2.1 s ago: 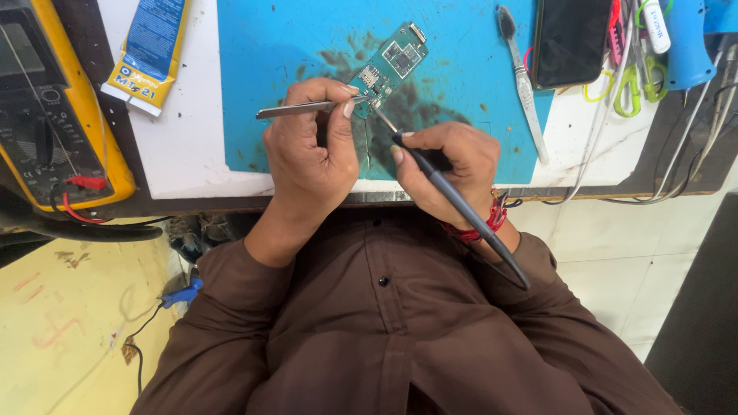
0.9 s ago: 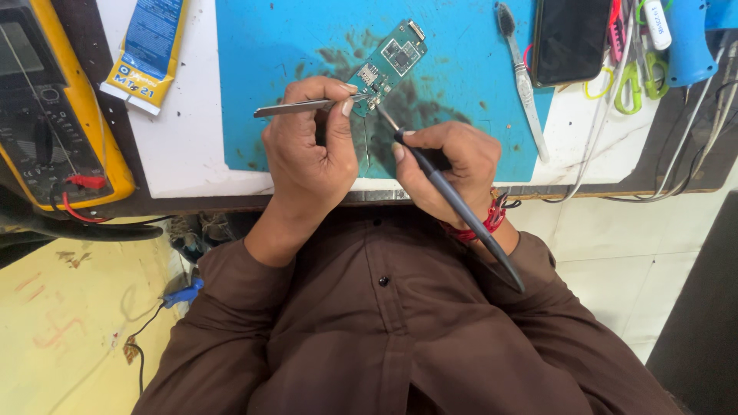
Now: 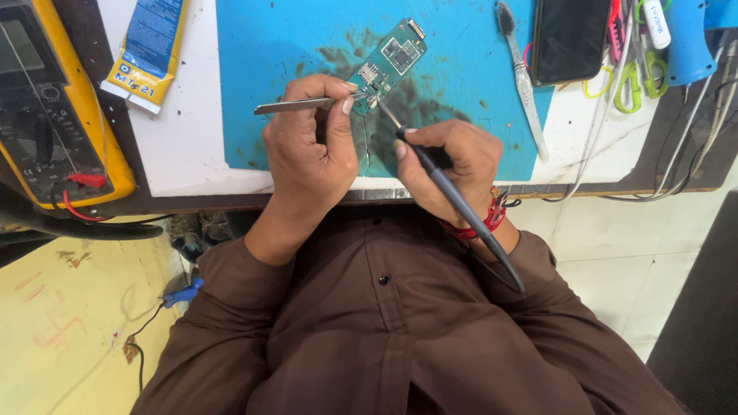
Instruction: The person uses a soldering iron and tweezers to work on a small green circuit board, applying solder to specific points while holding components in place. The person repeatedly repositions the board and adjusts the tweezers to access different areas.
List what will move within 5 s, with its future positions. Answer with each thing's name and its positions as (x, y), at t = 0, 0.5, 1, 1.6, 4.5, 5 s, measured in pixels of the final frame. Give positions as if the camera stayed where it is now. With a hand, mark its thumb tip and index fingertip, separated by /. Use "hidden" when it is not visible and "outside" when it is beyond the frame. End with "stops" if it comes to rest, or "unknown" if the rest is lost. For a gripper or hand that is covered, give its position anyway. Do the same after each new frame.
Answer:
soldering iron: (436, 176) (435, 179) (441, 184) (477, 165) (466, 183) (465, 184)
small green circuit board: (389, 65) (389, 65) (388, 68) (390, 71) (399, 76) (399, 76)
right hand: (402, 145)/(413, 139) (400, 148)/(413, 141) (407, 148)/(417, 142) (445, 125)/(458, 121) (432, 146)/(447, 140) (431, 146)/(447, 143)

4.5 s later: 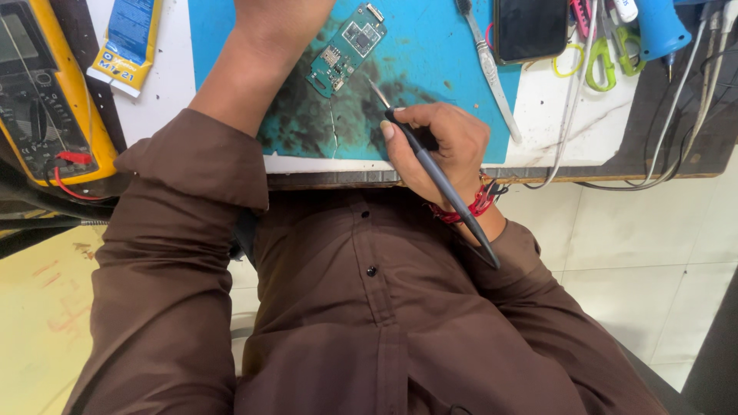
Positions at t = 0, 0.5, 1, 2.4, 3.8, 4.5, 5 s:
soldering iron: (424, 159) (424, 160) (427, 161) (394, 168) stops
right hand: (390, 122)/(403, 116) (389, 123)/(403, 119) (393, 126)/(405, 119) (364, 139)/(373, 130) stops

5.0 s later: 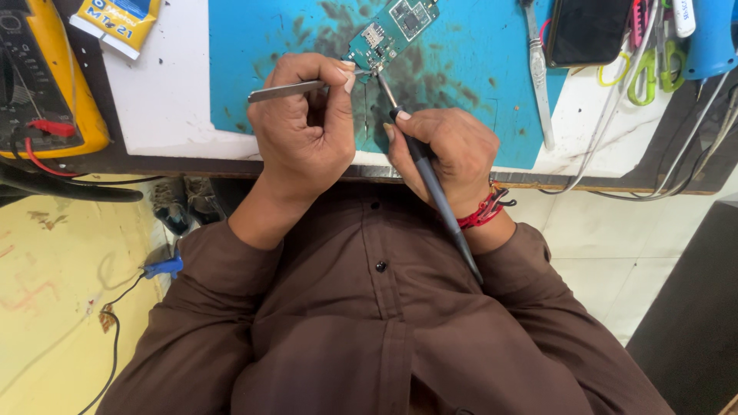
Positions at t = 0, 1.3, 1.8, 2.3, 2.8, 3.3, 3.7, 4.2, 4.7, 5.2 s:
left hand: (349, 73)/(340, 77) (339, 71)/(328, 71) stops

